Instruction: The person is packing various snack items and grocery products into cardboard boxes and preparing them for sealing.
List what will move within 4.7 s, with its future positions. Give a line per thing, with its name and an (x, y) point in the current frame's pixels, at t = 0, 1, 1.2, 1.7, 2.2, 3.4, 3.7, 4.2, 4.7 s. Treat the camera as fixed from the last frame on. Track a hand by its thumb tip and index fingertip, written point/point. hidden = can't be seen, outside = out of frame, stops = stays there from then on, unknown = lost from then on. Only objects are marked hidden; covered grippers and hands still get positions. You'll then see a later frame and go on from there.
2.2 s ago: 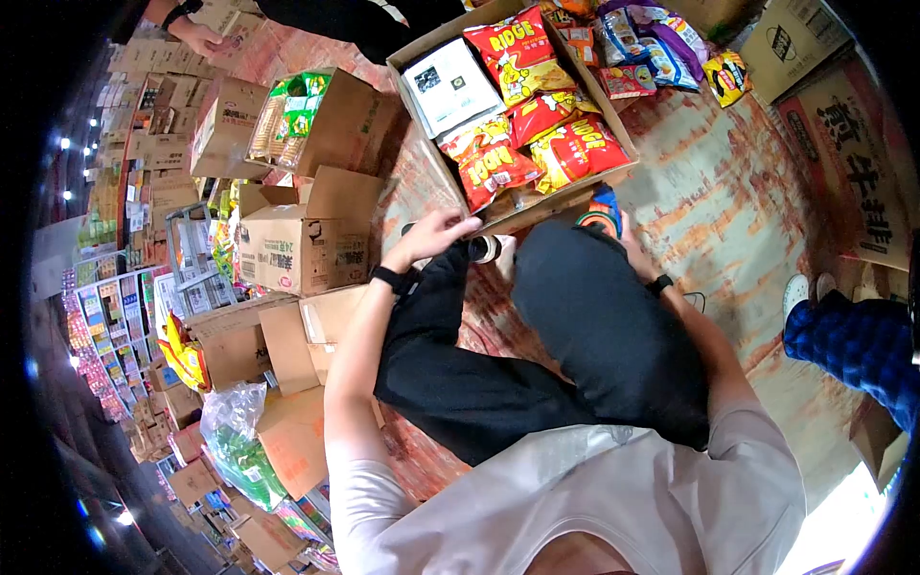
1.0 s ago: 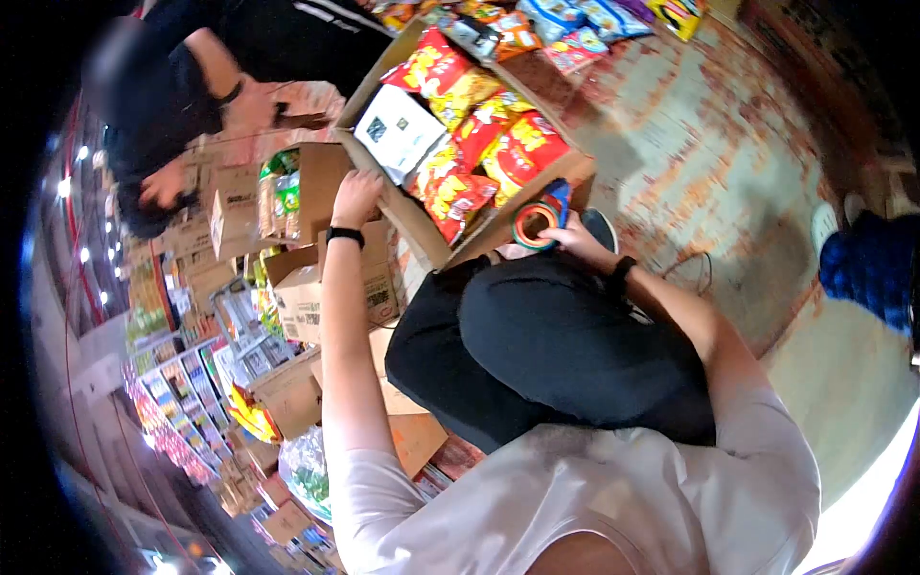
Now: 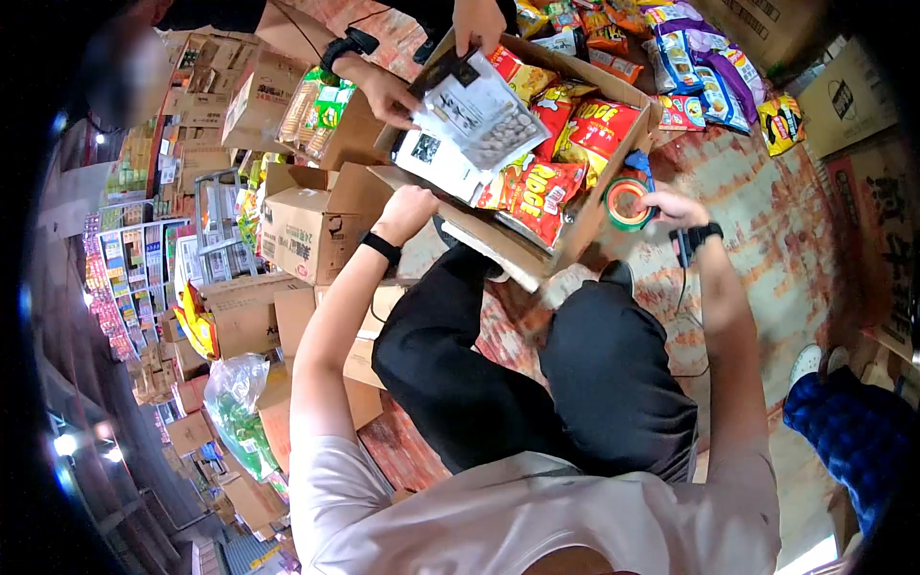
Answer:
blue and orange tape dispenser: (630, 196) (627, 195) (631, 193) (634, 196) (634, 195) (562, 110) (563, 110) (585, 134) (650, 257)
open cardboard box of red chip bags and white pouches: (520, 155) (513, 162) (507, 147) (515, 149) (522, 150) (449, 164) (455, 163) (451, 153) (461, 157)
left hand: (426, 205)/(423, 207) (391, 201)/(393, 195) (393, 179)/(388, 170) (384, 138)/(388, 134) (387, 139)/(390, 135) (397, 271)/(364, 240) (425, 297)/(394, 234) (460, 231)/(471, 171) (555, 192)/(565, 119)
right hand: (638, 203)/(635, 199) (635, 197)/(627, 179) (635, 194)/(627, 183) (640, 197)/(628, 188) (639, 195)/(628, 186) (566, 110)/(557, 90) (568, 108)/(561, 91) (595, 140)/(584, 125) (660, 268)/(657, 222)

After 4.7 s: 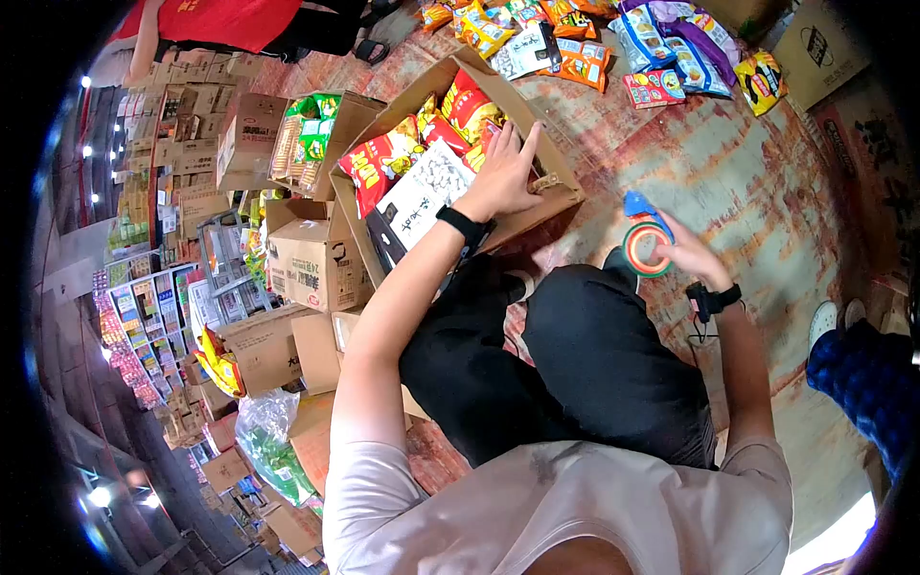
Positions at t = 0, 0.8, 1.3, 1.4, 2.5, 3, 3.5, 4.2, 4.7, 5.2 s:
blue and orange tape dispenser: (645, 240) (624, 295) (530, 259) (524, 258) (488, 252) (499, 211) (525, 120) (553, 123) (612, 250) (635, 290)
open cardboard box of red chip bags and white pouches: (443, 172) (457, 175) (453, 176) (451, 174) (454, 169) (436, 185) (444, 186) (464, 185) (471, 194) (473, 195)
left hand: (540, 191)/(538, 119) (568, 182)/(554, 140) (574, 182)/(557, 124) (570, 183)/(554, 121) (329, 167)/(345, 162) (326, 217)/(338, 208) (378, 280)/(391, 271) (415, 87)/(399, 49) (457, 64)/(464, 58) (505, 120)/(518, 118)
right hand: (657, 249)/(648, 204) (637, 292)/(615, 257) (546, 268)/(541, 256) (539, 266)/(537, 260) (489, 258)/(485, 242) (502, 206)/(501, 210) (522, 115)/(528, 114) (558, 120)/(547, 112) (610, 249)/(596, 207) (637, 288)/(621, 251)

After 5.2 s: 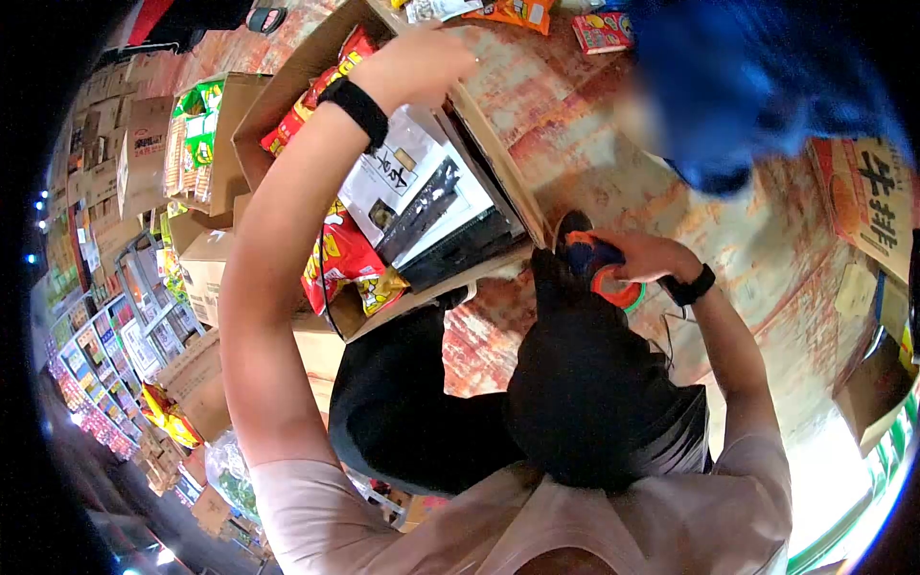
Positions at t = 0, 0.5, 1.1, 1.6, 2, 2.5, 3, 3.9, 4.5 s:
blue and orange tape dispenser: (609, 277) (603, 275) (594, 269) (625, 207) (569, 214) (536, 178) (546, 182) (566, 62) (563, 51)
open cardboard box of red chip bags and white pouches: (395, 180) (390, 167) (404, 169) (422, 140) (427, 151) (433, 127) (407, 108) (404, 121) (408, 122)
left hand: (433, 78)/(450, 74) (514, 197)/(522, 199) (532, 232)/(538, 224) (590, 126)/(589, 113) (577, 158)/(566, 126) (339, 261)/(328, 239) (238, 140)/(252, 109) (286, 248)/(292, 238) (558, 234)/(533, 185)
right hand: (612, 275)/(588, 231) (607, 277)/(578, 243) (606, 266)/(578, 240) (640, 216)/(613, 172) (583, 224)/(575, 180) (540, 186)/(556, 151) (547, 188)/(554, 150) (573, 61)/(561, 52) (569, 47)/(558, 34)

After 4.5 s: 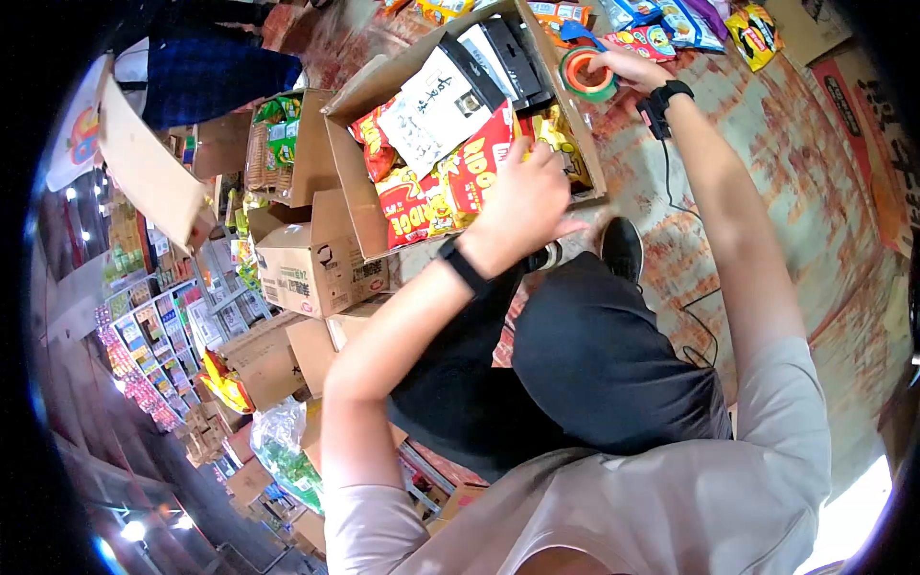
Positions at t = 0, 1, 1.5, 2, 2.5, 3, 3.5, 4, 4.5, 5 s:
blue and orange tape dispenser: (586, 68) (630, 268) (560, 226) (548, 215) (560, 218) (567, 89) (551, 58) (632, 233) (605, 268) (579, 244)
open cardboard box of red chip bags and white pouches: (460, 132) (483, 129) (488, 134) (470, 131) (470, 124) (449, 132) (450, 131) (455, 129) (465, 137) (459, 144)
left hand: (577, 219)/(554, 178) (639, 137)/(609, 121) (624, 130)/(602, 105) (339, 144)/(318, 128) (344, 129)/(343, 118) (369, 214)/(364, 206) (513, 231)/(503, 190) (555, 201)/(541, 195) (565, 212)/(542, 205) (575, 207)/(548, 201)
right hand: (589, 63)/(581, 53) (642, 277)/(643, 224) (573, 236)/(592, 193) (562, 225)/(586, 194) (563, 216)/(574, 186) (571, 87)/(565, 80) (550, 56)/(542, 49) (642, 230)/(626, 193) (614, 268)/(595, 235) (580, 245)/(586, 237)

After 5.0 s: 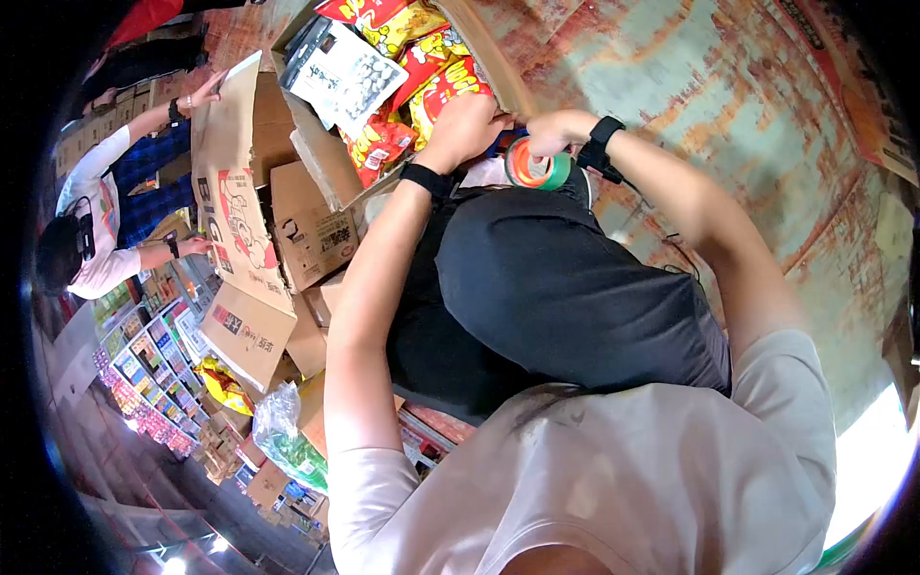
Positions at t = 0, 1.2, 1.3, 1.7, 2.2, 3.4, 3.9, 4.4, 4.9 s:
blue and orange tape dispenser: (532, 160) (468, 165) (434, 185) (414, 195) (626, 88) outside (618, 12) (598, 13) (580, 14)
open cardboard box of red chip bags and white pouches: (395, 83) (400, 97) (399, 101) (400, 104) (388, 75) (383, 75) (408, 97) (426, 110) (428, 105)
left hand: (515, 117)/(488, 117) (381, 186)/(377, 176) (374, 171)/(376, 176) (354, 161)/(368, 155) (467, 141)/(451, 126) (509, 100)/(493, 122) (487, 219)/(471, 220) (487, 216)/(444, 226) (567, 16)/(534, 21)
right hand: (531, 159)/(539, 153) (472, 188)/(472, 170) (445, 204)/(439, 187) (434, 203)/(424, 196) (633, 89)/(630, 87) outside (622, 11)/(620, 15) (607, 10)/(598, 11) (587, 10)/(582, 17)

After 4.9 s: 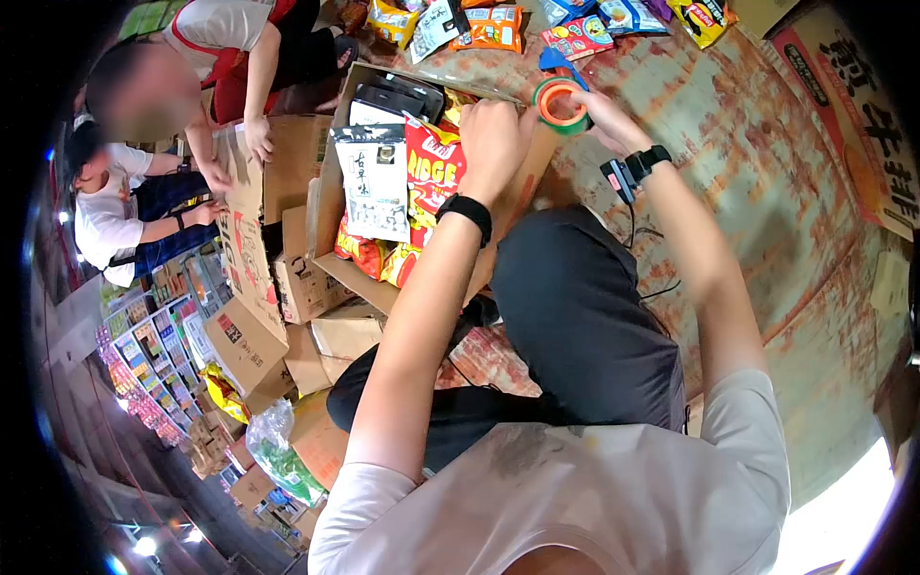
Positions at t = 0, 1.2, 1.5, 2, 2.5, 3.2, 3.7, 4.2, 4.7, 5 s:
blue and orange tape dispenser: (562, 96) (462, 48) (575, 131) (731, 138) (792, 119) (723, 286) (707, 161) (533, 92) (462, 161) (459, 156)
open cardboard box of red chip bags and white pouches: (420, 180) (437, 214) (427, 212) (414, 231) (414, 231) (414, 231) (414, 231) (414, 231) (429, 206) (428, 201)
left hand: (539, 110)/(509, 114) (557, 228)/(552, 228) (524, 250)/(519, 233) (240, 454)/(233, 443) outside outside outside (299, 284)/(284, 272) (316, 233)/(324, 224) (319, 231)/(327, 226)
right hand: (568, 93)/(564, 99) (465, 46)/(456, 52) (578, 124)/(570, 126) (740, 135)/(742, 145) (856, 128)/(827, 99) (773, 310)/(746, 261) (743, 163)/(725, 140) (537, 79)/(547, 64) (452, 150)/(465, 156) (453, 147)/(458, 146)

